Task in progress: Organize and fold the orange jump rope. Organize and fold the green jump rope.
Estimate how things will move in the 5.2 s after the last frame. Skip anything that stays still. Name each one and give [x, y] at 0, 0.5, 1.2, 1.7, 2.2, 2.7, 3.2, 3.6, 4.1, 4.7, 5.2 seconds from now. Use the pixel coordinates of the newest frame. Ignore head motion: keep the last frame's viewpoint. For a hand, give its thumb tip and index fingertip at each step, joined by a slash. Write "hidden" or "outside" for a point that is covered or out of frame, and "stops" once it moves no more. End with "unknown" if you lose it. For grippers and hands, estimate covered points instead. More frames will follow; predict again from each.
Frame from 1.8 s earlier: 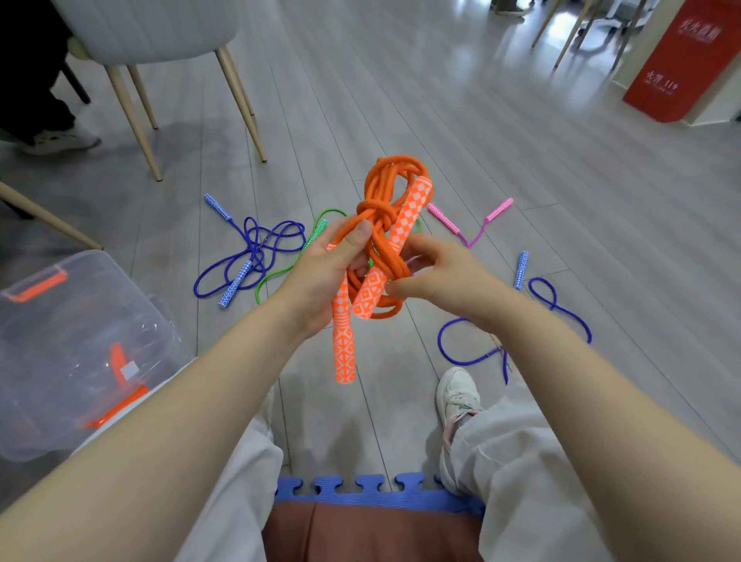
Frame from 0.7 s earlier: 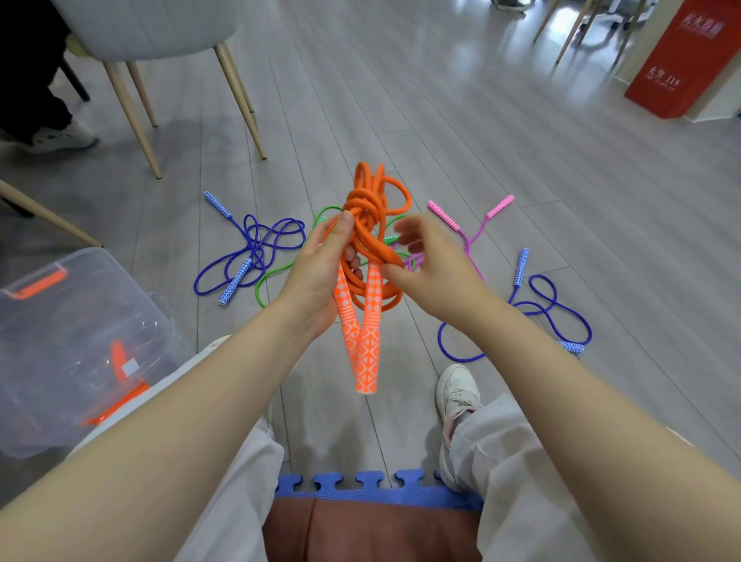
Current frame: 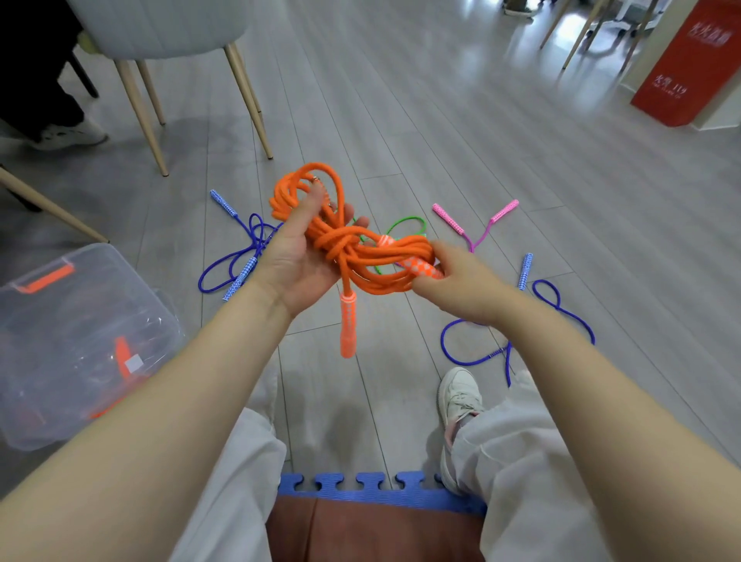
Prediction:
orange jump rope: [345, 243] [309, 239] [302, 242] [313, 233] [289, 235] [271, 288] [247, 327] stops
green jump rope: [394, 232] [394, 232] [394, 232] [394, 232] [394, 232] [394, 232] [394, 232] [394, 232] [394, 232] [317, 223] [313, 192]
left hand: [327, 188]/[347, 203] [258, 178]/[273, 202] [232, 199]/[249, 220] [269, 174]/[278, 199] [286, 178]/[283, 193] [279, 275]/[276, 273] [252, 306]/[239, 305] [252, 301]/[230, 285] [291, 296]/[294, 281] [290, 310]/[287, 304] [324, 230]/[327, 234]
right hand: [410, 276]/[409, 266] [401, 262]/[444, 298] [424, 264]/[473, 293] [400, 271]/[438, 305] [303, 300]/[308, 277] [276, 298]/[275, 296] [294, 312]/[296, 311] [302, 299]/[302, 294] [317, 254]/[304, 243] [334, 264]/[336, 264] [339, 227]/[342, 232]

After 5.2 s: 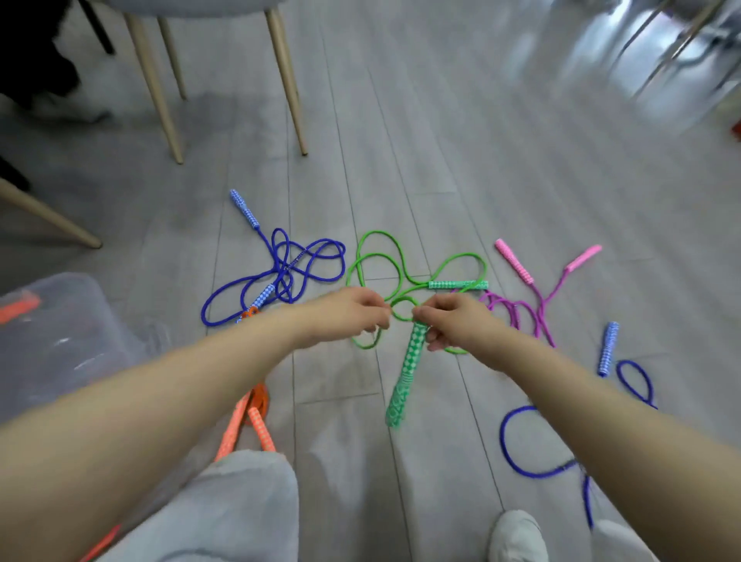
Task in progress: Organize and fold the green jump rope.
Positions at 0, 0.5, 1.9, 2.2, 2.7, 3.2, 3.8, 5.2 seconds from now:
green jump rope: [403, 301] [436, 324] [512, 379] [506, 376] [494, 379] [400, 303] [439, 372] [378, 302]
left hand: [390, 316]/[391, 317] [574, 358]/[540, 341] [615, 487]/[657, 489] [691, 541]/outside [665, 549]/outside [355, 286]/[421, 320] [524, 411]/[590, 470] [409, 331]/[462, 384]
right hand: [412, 311]/[416, 321] [544, 320]/[524, 338] outside/[734, 495] [740, 531]/outside [728, 532]/[692, 502] [689, 533]/[656, 528] outside outside

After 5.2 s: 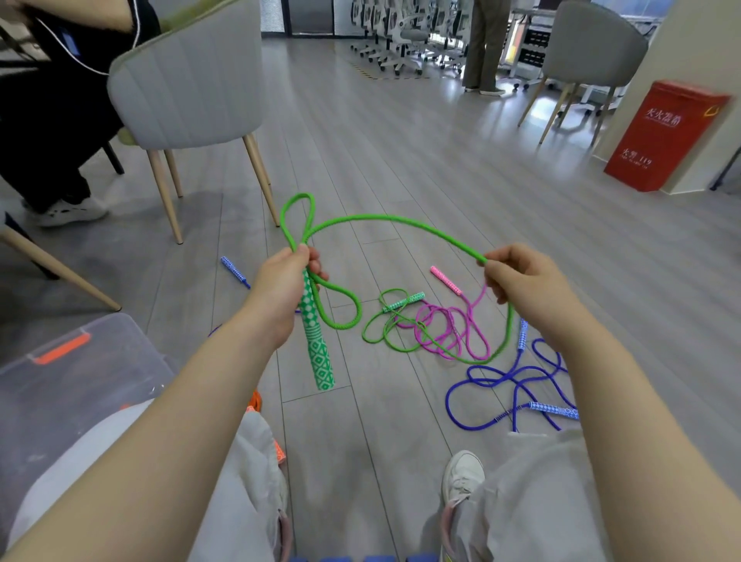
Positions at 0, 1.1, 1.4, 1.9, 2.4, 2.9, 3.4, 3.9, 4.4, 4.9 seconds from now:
green jump rope: [315, 278] [351, 282] [304, 275] [364, 302] [380, 311] [289, 265] [361, 288] [362, 284] [281, 253] [378, 301]
left hand: [303, 248]/[318, 257] [344, 258]/[358, 269] [295, 253]/[307, 257] [376, 284]/[385, 299] [393, 306]/[398, 324] [281, 238]/[296, 246] [368, 285]/[381, 284] [366, 270]/[372, 282] [278, 229]/[284, 235] [385, 287]/[398, 293]
right hand: [488, 267]/[481, 266] [406, 315]/[411, 325] [463, 298]/[464, 311] [400, 298]/[393, 306] [394, 304]/[410, 301] [448, 292]/[444, 297] [414, 285]/[389, 265] [386, 308]/[384, 299] [472, 281]/[469, 292] [402, 285]/[402, 289]

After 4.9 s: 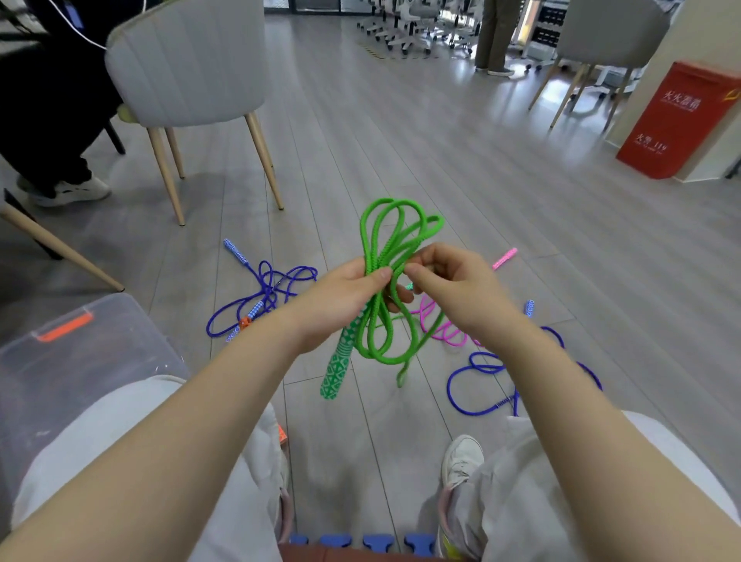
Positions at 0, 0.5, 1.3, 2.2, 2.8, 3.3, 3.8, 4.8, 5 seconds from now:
green jump rope: [382, 282] [383, 286] [361, 262] [362, 264] [286, 236] [387, 288] [383, 293] [367, 280] [369, 282]
left hand: [389, 267]/[403, 274] [395, 282]/[397, 294] [368, 245]/[375, 256] [365, 246]/[377, 260] [281, 216]/[292, 229] [393, 272]/[411, 275] [397, 283]/[405, 293] [376, 259]/[384, 272] [387, 256]/[392, 276]
right hand: [407, 266]/[407, 270] [408, 274]/[415, 287] [413, 266]/[396, 252] [396, 291]/[403, 290] [472, 253]/[467, 251] [408, 275]/[403, 268] [405, 274]/[427, 277] [402, 280]/[401, 275] [389, 287]/[384, 284]

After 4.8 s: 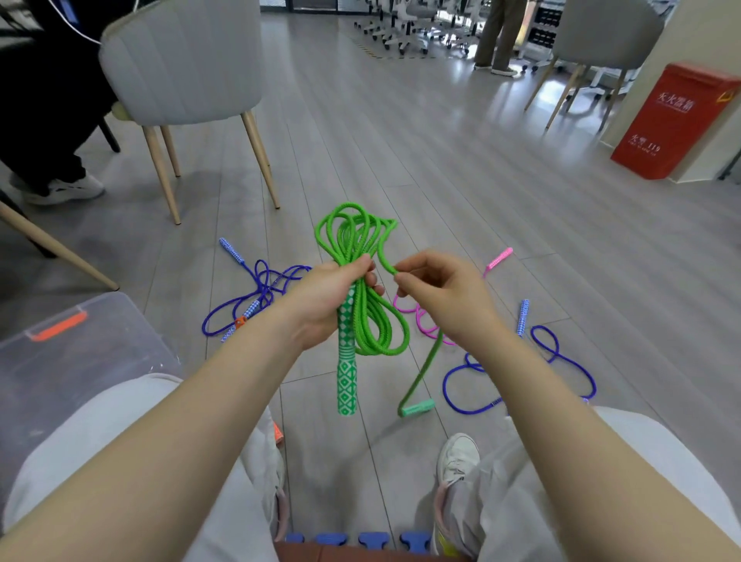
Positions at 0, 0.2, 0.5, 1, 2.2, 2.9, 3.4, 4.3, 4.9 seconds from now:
green jump rope: [361, 278] [364, 280] [366, 283] [298, 237] [373, 301] [389, 377] [360, 300] [365, 370] [361, 300]
left hand: [370, 257]/[378, 270] [381, 255]/[386, 274] [379, 267]/[387, 276] [299, 211]/[306, 223] [393, 290]/[391, 303] [393, 395]/[391, 387] [370, 309]/[364, 307] [355, 378]/[360, 362] [367, 312]/[355, 305]
right hand: [397, 278]/[395, 273] [383, 285]/[379, 282] [381, 290]/[381, 284] [421, 286]/[419, 296] [393, 286]/[423, 282] [406, 333]/[415, 346] [372, 320]/[379, 348] [371, 341]/[390, 337] [365, 323]/[359, 343]

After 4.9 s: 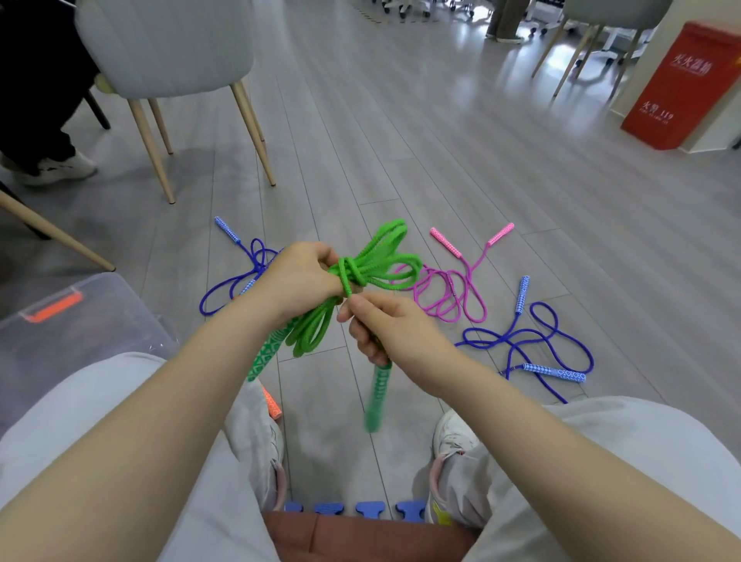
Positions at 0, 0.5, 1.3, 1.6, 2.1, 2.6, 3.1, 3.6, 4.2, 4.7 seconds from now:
green jump rope: [347, 276] [359, 366] [352, 271] [349, 265] [369, 265] [377, 249] [381, 243] [386, 242] [372, 253] [366, 240]
left hand: [354, 288]/[342, 281] [354, 377]/[360, 363] [352, 276]/[350, 264] [349, 267]/[343, 258] [367, 283]/[367, 262] [370, 274]/[371, 243] [359, 263]/[378, 235] [376, 270]/[382, 231] [383, 270]/[380, 281] [364, 253]/[368, 253]
right hand: [352, 300]/[345, 321] [368, 355]/[366, 358] [361, 280]/[375, 267] [357, 278]/[363, 271] [386, 275]/[379, 263] [394, 266]/[396, 286] [376, 280]/[380, 266] [374, 262]/[374, 268] [367, 297]/[367, 283] [376, 274]/[406, 268]

